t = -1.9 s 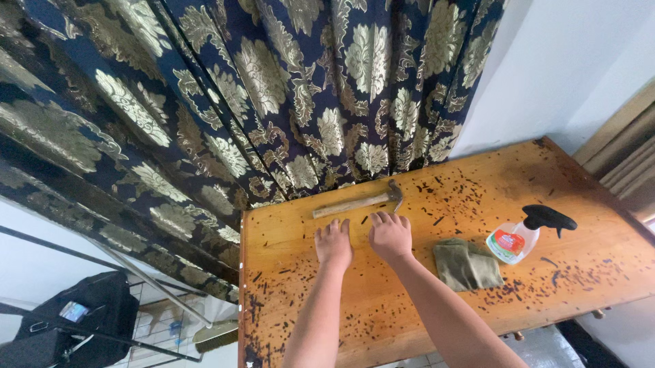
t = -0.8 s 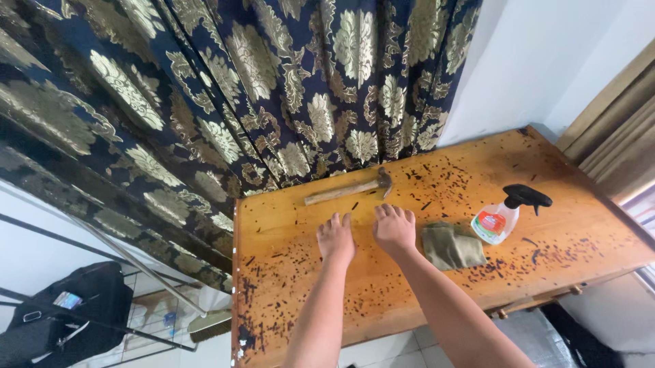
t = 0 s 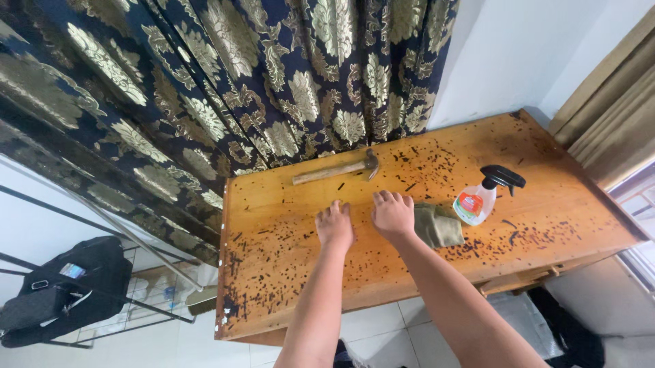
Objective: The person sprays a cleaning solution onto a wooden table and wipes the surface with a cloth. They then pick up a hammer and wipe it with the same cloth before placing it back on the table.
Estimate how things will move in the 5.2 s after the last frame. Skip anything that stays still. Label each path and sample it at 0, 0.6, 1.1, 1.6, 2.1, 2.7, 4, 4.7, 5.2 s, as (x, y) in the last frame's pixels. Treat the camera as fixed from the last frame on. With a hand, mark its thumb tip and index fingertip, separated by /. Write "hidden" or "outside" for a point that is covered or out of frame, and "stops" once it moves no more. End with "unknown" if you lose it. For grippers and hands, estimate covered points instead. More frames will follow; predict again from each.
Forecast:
olive green cloth: (435, 226) (435, 226) (435, 226) (426, 214) (424, 216) (413, 214) (399, 218) (388, 221) (389, 220)
clear spray bottle with black trigger: (480, 197) (480, 197) (480, 197) (480, 197) (480, 197) (480, 197) (480, 197) (464, 197) (452, 206)
left hand: (346, 222)/(346, 206) (376, 227)/(377, 217) (409, 236)/(409, 227) (415, 232)/(416, 224) (417, 228)/(410, 219) (415, 217)/(406, 219) (397, 209)/(394, 208) (385, 211)/(382, 212) (384, 210)/(380, 211)
right hand: (376, 210)/(377, 195) (414, 231)/(413, 202) (440, 232)/(437, 212) (434, 234)/(434, 214) (427, 228)/(438, 224) (417, 218)/(417, 220) (455, 197)/(492, 207) (473, 184)/(511, 186) (461, 191)/(480, 175)

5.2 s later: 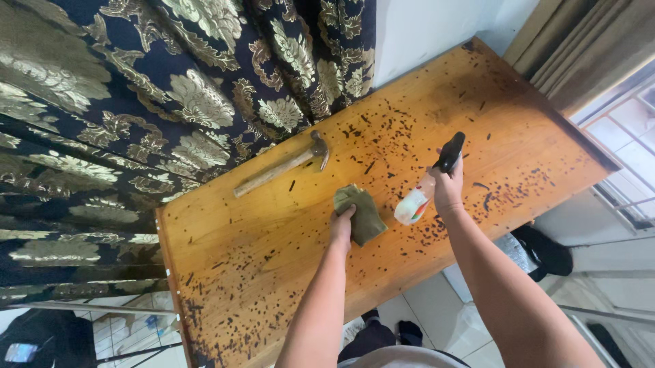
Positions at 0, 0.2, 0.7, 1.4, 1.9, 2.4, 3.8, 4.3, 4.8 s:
olive green cloth: (359, 214) (357, 215) (359, 219) (355, 218) (362, 210) (362, 213) (321, 248) (274, 259) (241, 262)
clear spray bottle with black trigger: (425, 191) (424, 203) (401, 239) (416, 265) (425, 268) (422, 270) (382, 287) (333, 296) (298, 296)
left hand: (352, 206)/(347, 205) (350, 207)/(347, 205) (353, 212)/(349, 208) (347, 214)/(347, 210) (353, 210)/(355, 206) (352, 212)/(358, 208) (307, 251)/(313, 243) (258, 261)/(267, 253) (227, 265)/(236, 257)
right hand: (432, 171)/(449, 146) (429, 174)/(432, 156) (379, 201)/(376, 189) (373, 237)/(372, 229) (382, 237)/(380, 231) (379, 238)/(378, 232) (338, 264)/(335, 254) (288, 275)/(288, 268) (252, 279)/(253, 271)

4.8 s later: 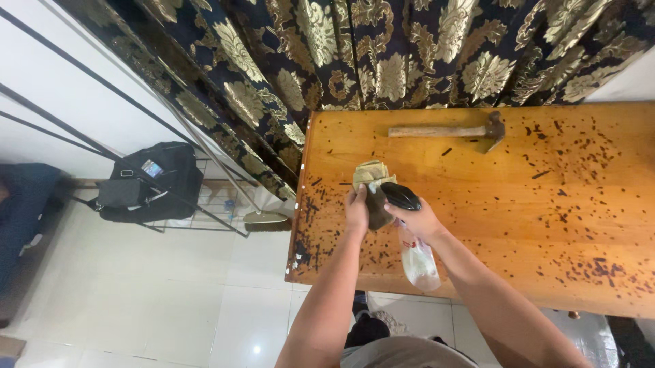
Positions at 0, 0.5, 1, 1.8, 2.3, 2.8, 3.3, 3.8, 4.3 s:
olive green cloth: (374, 190) (355, 179) (328, 162) (337, 141) (339, 127) (331, 129) (337, 123) (336, 132) (324, 125)
clear spray bottle with black trigger: (413, 246) (397, 225) (384, 214) (373, 209) (372, 210) (365, 196) (373, 198) stops
left hand: (362, 185)/(371, 184) (351, 175)/(350, 172) (331, 158)/(323, 156) (345, 158)/(345, 141) (347, 141)/(347, 124) (343, 142)/(338, 126) (338, 135)/(347, 122) (338, 146)/(342, 131) (328, 136)/(330, 124)
right hand: (387, 208)/(386, 202) (378, 192)/(378, 185) (368, 181)/(369, 177) (365, 178)/(367, 169) (362, 182)/(363, 179) (356, 172)/(356, 165) stops

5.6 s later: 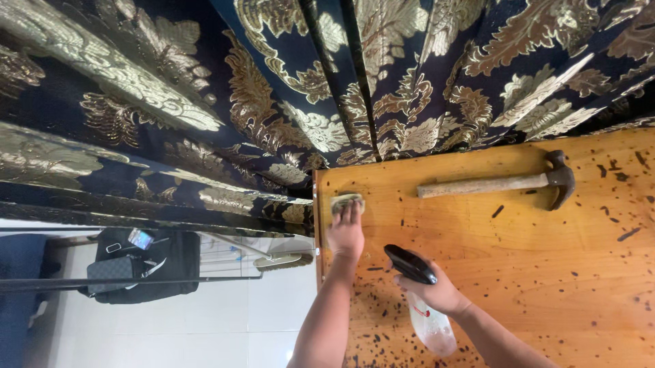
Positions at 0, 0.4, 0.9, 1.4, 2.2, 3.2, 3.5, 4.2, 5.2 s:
olive green cloth: (347, 203) (349, 192) (338, 209) (353, 217) (360, 226) (350, 225) (348, 211) (353, 228) (357, 235)
clear spray bottle with black trigger: (426, 310) (434, 299) (438, 300) (424, 292) (419, 294) (413, 310) (413, 316) (410, 320) (403, 332)
left hand: (353, 219)/(354, 201) (356, 206)/(355, 188) (346, 227)/(344, 205) (362, 235)/(361, 214) (367, 243)/(369, 225) (360, 242)/(359, 221) (354, 228)/(355, 209) (358, 245)/(362, 228) (358, 256)/(365, 239)
right hand: (398, 281)/(391, 256) (412, 276)/(411, 253) (424, 276)/(423, 252) (402, 260)/(404, 239) (398, 256)/(401, 234) (400, 271)/(406, 251) (401, 276)/(407, 257) (394, 278)/(404, 260) (387, 286)/(399, 267)

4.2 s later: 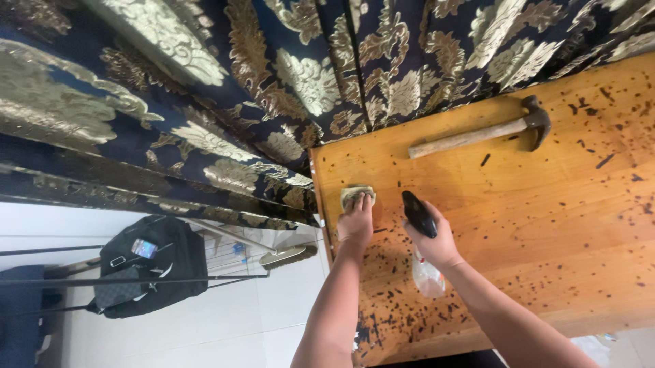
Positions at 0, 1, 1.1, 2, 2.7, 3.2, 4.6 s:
olive green cloth: (357, 196) (362, 201) (363, 198) (361, 205) (349, 215) (341, 201) (348, 229)
clear spray bottle with black trigger: (426, 259) (421, 267) (418, 268) (415, 275) stops
left hand: (365, 211)/(366, 195) (367, 221)/(371, 203) (367, 216)/(372, 200) (366, 220)/(370, 205) (357, 232)/(357, 212) (351, 231)/(350, 201) (359, 244)/(357, 226)
right hand: (405, 223)/(411, 206) (399, 227)/(407, 210) (399, 229)/(410, 211) (407, 235)/(416, 225) (405, 229)/(415, 218) (407, 230)/(417, 219) (402, 234)/(412, 221)

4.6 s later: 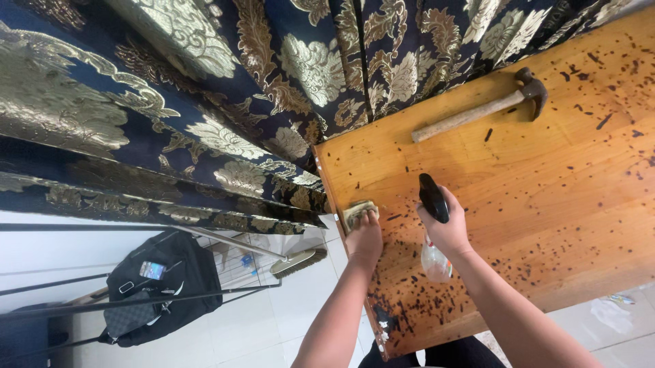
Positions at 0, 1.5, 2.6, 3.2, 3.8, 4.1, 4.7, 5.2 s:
olive green cloth: (359, 215) (368, 200) (366, 189) (376, 175) (375, 186) (378, 171) (376, 178) (368, 160)
left hand: (373, 228)/(368, 210) (379, 229)/(377, 199) (377, 216)/(374, 189) (385, 192)/(384, 173) (386, 208)/(383, 185) (387, 188)/(387, 170) (388, 206)/(385, 177) (377, 171)/(374, 157)
right hand: (419, 204)/(425, 191) (429, 212)/(435, 197) (427, 206)/(431, 192) (425, 208)/(429, 192) (421, 206)/(425, 193) (422, 207)/(427, 191) stops

